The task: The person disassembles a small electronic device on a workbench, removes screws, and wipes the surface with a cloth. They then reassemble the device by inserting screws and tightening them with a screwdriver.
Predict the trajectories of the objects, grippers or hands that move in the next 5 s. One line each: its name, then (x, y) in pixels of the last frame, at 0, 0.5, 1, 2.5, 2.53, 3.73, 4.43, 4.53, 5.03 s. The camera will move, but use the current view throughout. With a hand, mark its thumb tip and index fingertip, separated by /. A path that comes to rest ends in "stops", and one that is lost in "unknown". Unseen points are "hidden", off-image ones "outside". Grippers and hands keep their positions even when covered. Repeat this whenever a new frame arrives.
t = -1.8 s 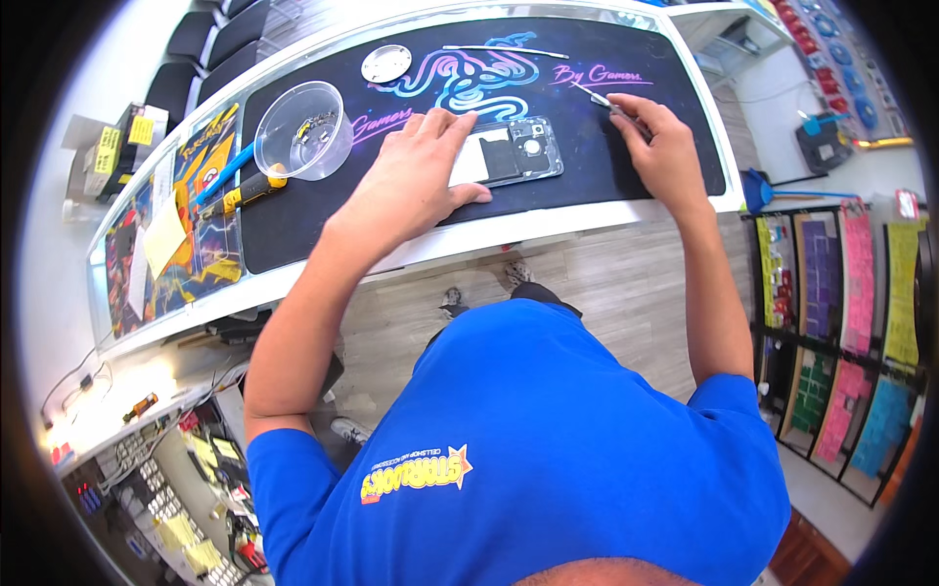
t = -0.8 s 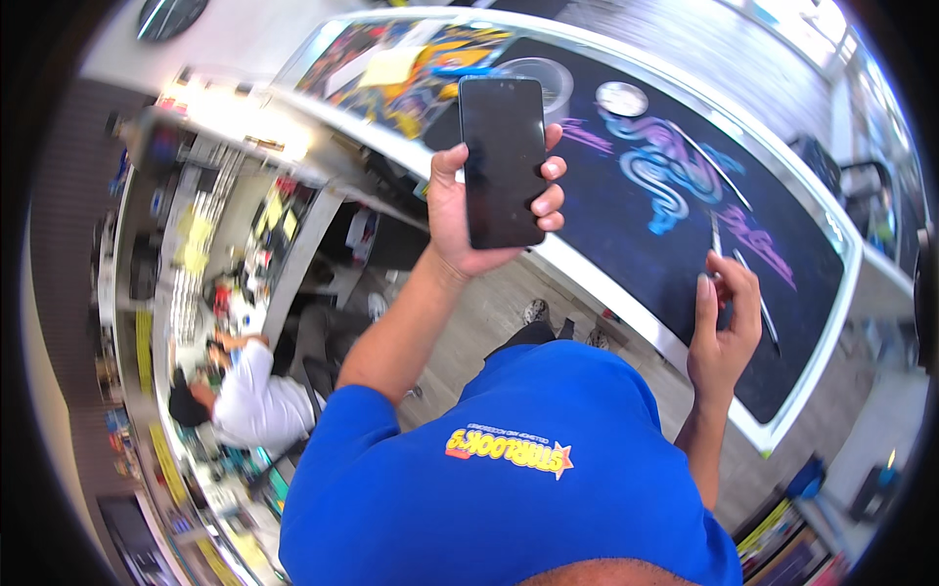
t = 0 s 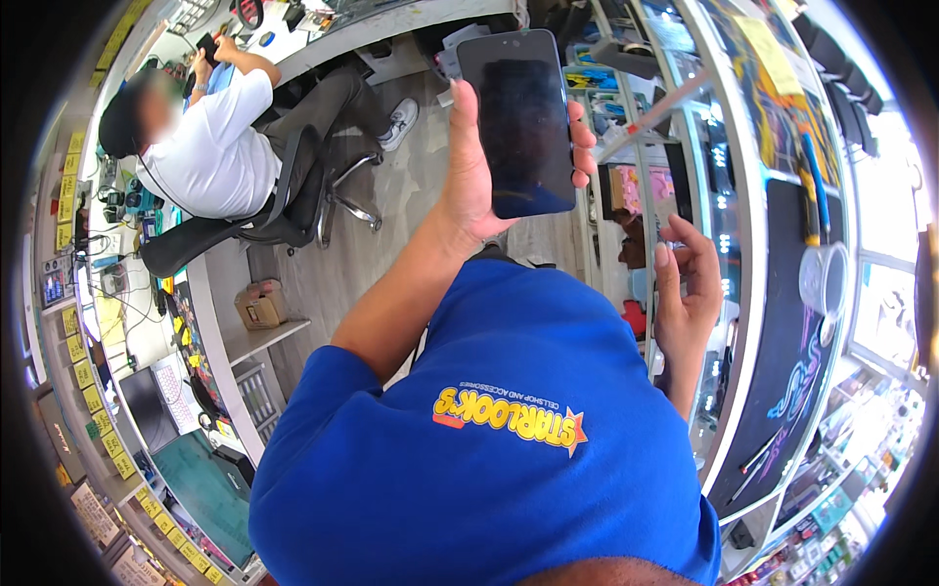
black smartphone with blue edge and small camera: (518, 125) (427, 58) (462, 36) (437, 40) (433, 41) (408, 30) (403, 11) (360, 43) (301, 97)
backless black smartphone with white battery and large lenses: hidden hidden hidden (295, 78) (295, 78) (293, 103) (296, 139) (284, 176) (237, 185)
left hand: (429, 85)/(577, 110) (339, 39)/(467, 36) (346, 15)/(520, 0) (332, 27)/outside (330, 28)/(464, 0) (287, 102)/(291, 105) (265, 157)/(276, 141) (259, 196)/(267, 177) (218, 189)/(232, 168)
right hand: (656, 252)/(671, 222) (534, 102)/(534, 65) (587, 89)/(588, 56) (475, 4)/outside outside (440, 43)/(432, 44) (409, 9)/(405, 19) (368, 30)/(369, 42) (314, 73)/(329, 67)

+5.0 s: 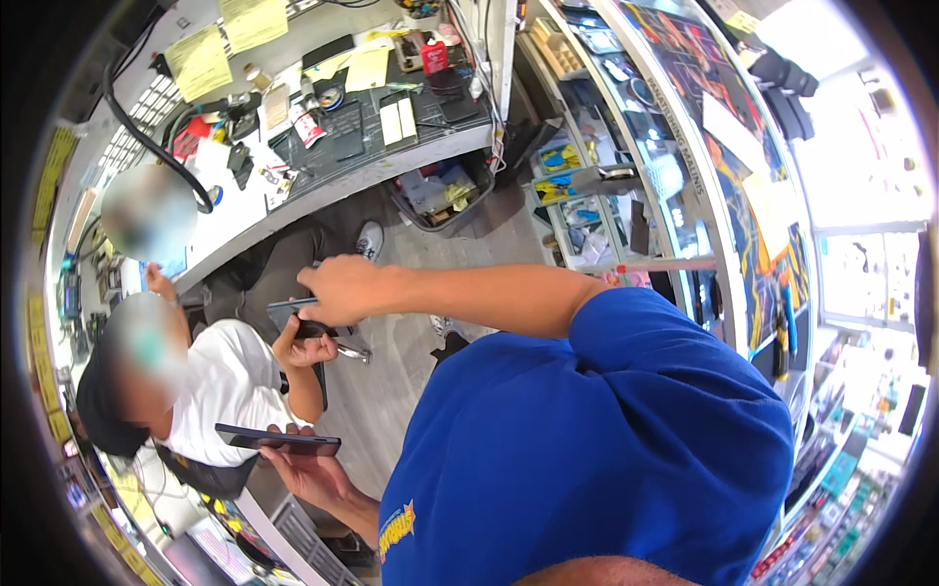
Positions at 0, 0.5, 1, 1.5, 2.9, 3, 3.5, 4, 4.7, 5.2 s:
black smartphone with blue edge and small camera: (295, 312) (154, 254) (154, 254) (154, 254) (154, 254) (154, 254) (154, 254) (154, 254) (154, 254) hidden
backless black smartphone with white battery and large lenses: (279, 439) (278, 411) (318, 419) (354, 399) (340, 391) (339, 388) (361, 407) (352, 400) (317, 363) (390, 205)
left hand: (266, 455)/(268, 430) (258, 423)/(262, 409) (298, 432)/(299, 422) (336, 407)/(333, 404) (323, 403)/(321, 400) (322, 401)/(320, 399) (347, 422)/(344, 421) (338, 417)/(335, 413) (299, 370)/(298, 369) (358, 223)/(382, 211)
right hand: (312, 302)/(318, 276) (331, 127)/(335, 133) (290, 100)/(294, 101) (307, 93)/(309, 91) (261, 126)/(264, 116) (242, 167)/(245, 155) (245, 170)/(251, 154) (235, 144)/(241, 141) (272, 120)/(277, 128) (408, 188)/(390, 207)

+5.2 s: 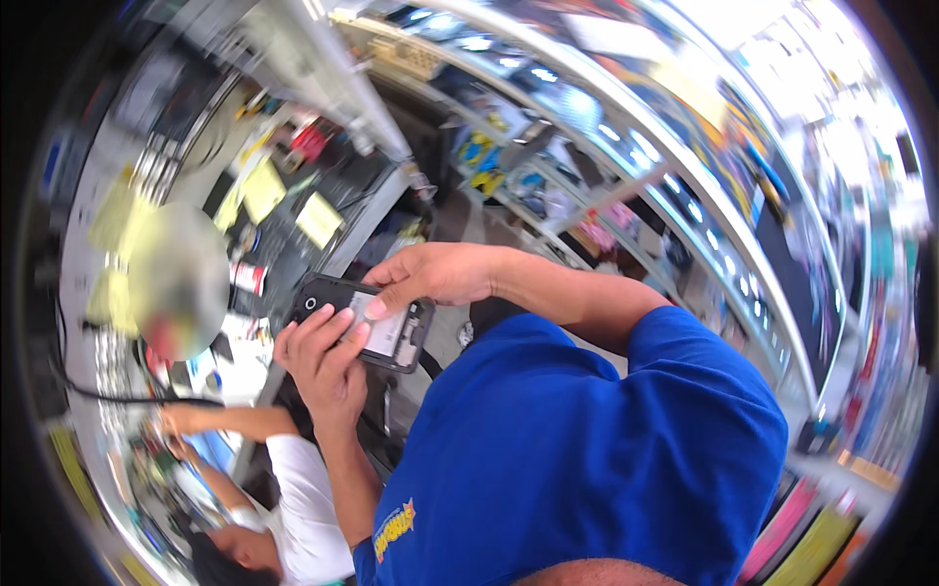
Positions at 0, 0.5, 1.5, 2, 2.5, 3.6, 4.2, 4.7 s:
backless black smartphone with white battery and large lenses: (361, 322) (698, 288) (796, 300) (801, 304) stops
silver precision screwdriver with red cap: hidden (844, 362) (846, 346) (845, 346) (848, 346) (852, 317) hidden hidden
left hand: (346, 349)/(358, 330) (699, 288)/(692, 265) (801, 298)/(807, 284) (786, 324)/(801, 308) (781, 304)/(791, 292) (793, 338)/(802, 305) (793, 330)/(802, 301) (797, 327)/(800, 293)
right hand: (365, 300)/(362, 318) (702, 320)/(688, 294) (829, 352)/(825, 339) (832, 360)/(827, 344) (836, 350)/(826, 361) (827, 310)/(820, 302) (832, 281)/(818, 276) (833, 280)/(819, 274)

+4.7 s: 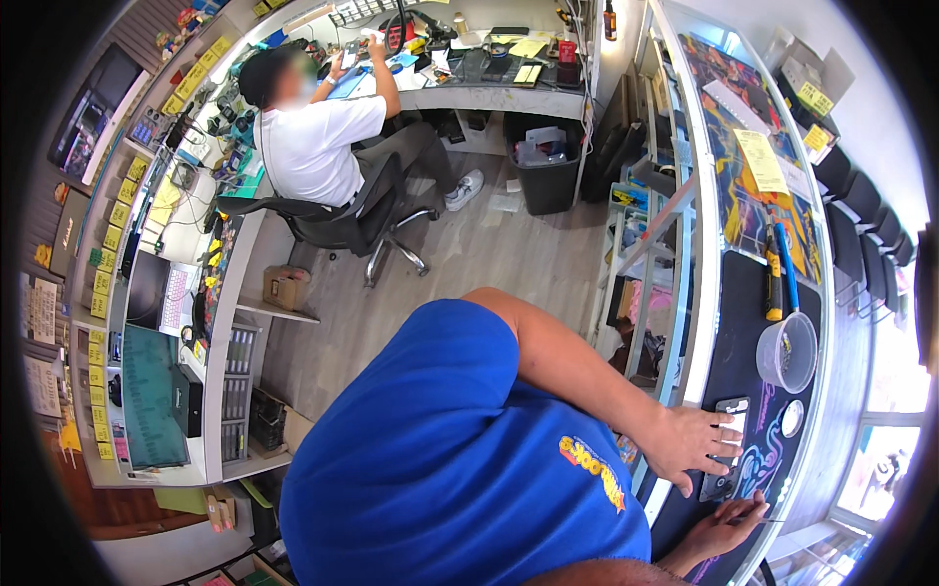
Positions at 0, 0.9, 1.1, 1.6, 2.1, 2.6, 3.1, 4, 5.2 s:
backless black smartphone with white battery and large lenses: (725, 448) (723, 449) (715, 438) (716, 437) (727, 429) (756, 442) (771, 411) (468, 168) (341, 114)
silver precision screwdriver with red cap: hidden (754, 515) (758, 519) (761, 518) (760, 517) (740, 496) (748, 500) (762, 506) hidden
left hand: (684, 496)/(725, 472) (705, 441)/(748, 432) (712, 437)/(731, 416) (716, 437)/(726, 416) (734, 431)/(738, 414) (755, 459)/(760, 440) (764, 406)/(772, 399) (466, 169)/(463, 164) (470, 374)/(461, 379)
right hand: (767, 510)/(759, 489) (765, 507)/(755, 487) (766, 509)/(758, 489) (768, 508)/(761, 487) (771, 504)/(763, 482) (740, 465)/(726, 462) (751, 500)/(747, 466) (765, 495)/(759, 468) (772, 488)/(767, 461)

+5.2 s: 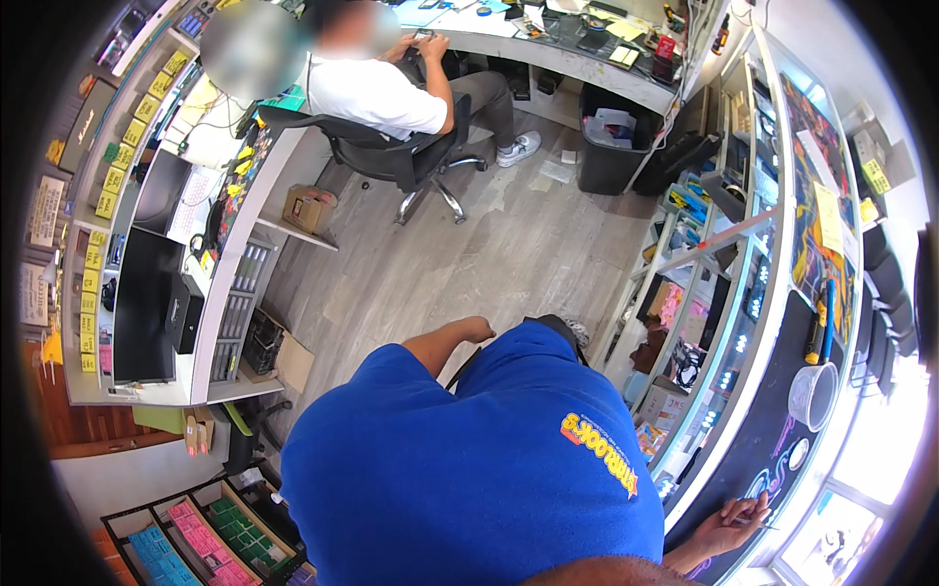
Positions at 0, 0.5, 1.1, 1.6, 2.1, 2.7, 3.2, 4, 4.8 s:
silver precision screwdriver with red cap: hidden hidden hidden hidden hidden hidden (746, 526) (747, 530) outside
left hand: (498, 337)/(485, 339) (505, 327)/(499, 329) (464, 301)/(462, 303) (460, 292)/(459, 297) (461, 289)/(462, 292) (466, 291)/(465, 294) (449, 278)/(450, 282) (472, 264)/(469, 269) (651, 280)/(652, 289)
right hand: (768, 513)/(768, 488) (771, 513)/(770, 490) (778, 513)/(779, 498) (780, 522)/(783, 504) (780, 522)/(783, 505) (776, 532)/(779, 513) (754, 542)/(767, 518) (759, 542)/(780, 511) (788, 535)/(843, 512)

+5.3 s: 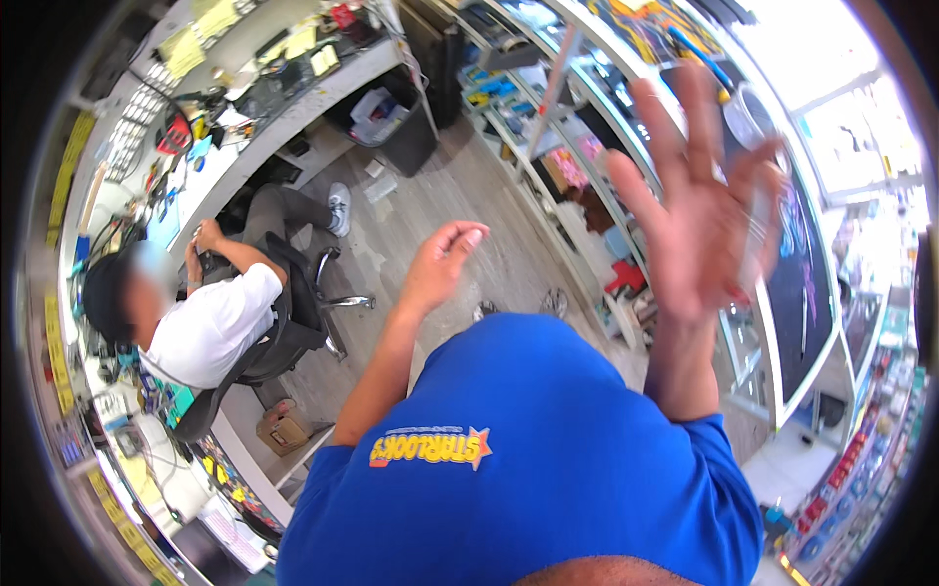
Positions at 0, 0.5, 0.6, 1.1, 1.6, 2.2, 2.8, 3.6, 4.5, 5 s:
backless black smartphone with white battery and large lenses: (196, 240) (196, 240) (196, 240) (196, 240) (196, 240) (196, 240) (196, 240) (196, 240) (430, 104) (780, 318)
silver precision screwdriver with red cap: (753, 242) (577, 277) (585, 284) (597, 293) (534, 182) (497, 132) (467, 150) (388, 171) (421, 267) (573, 185)
brown cloth: (593, 209) (593, 209) (593, 209) (590, 203) (497, 194) (432, 153) (432, 184) (398, 212) (430, 300) (566, 217)
left hand: (474, 235)/(483, 234) (537, 236)/(534, 236) (563, 230)/(558, 234) (606, 195)/(604, 194) (499, 179)/(486, 161) (426, 111)/(435, 97) (364, 177)/(405, 124) (384, 197)/(381, 198) (414, 270)/(408, 257) (569, 184)/(562, 163)
right hand: (781, 186)/(781, 131) (578, 258)/(554, 261) (584, 268)/(567, 271) (591, 282)/(579, 298) (549, 161)/(512, 160) (511, 99)/(458, 95) (494, 93)/(424, 57) (361, 267)/(332, 231) (478, 129)/(507, 136) (798, 315)/(789, 316)

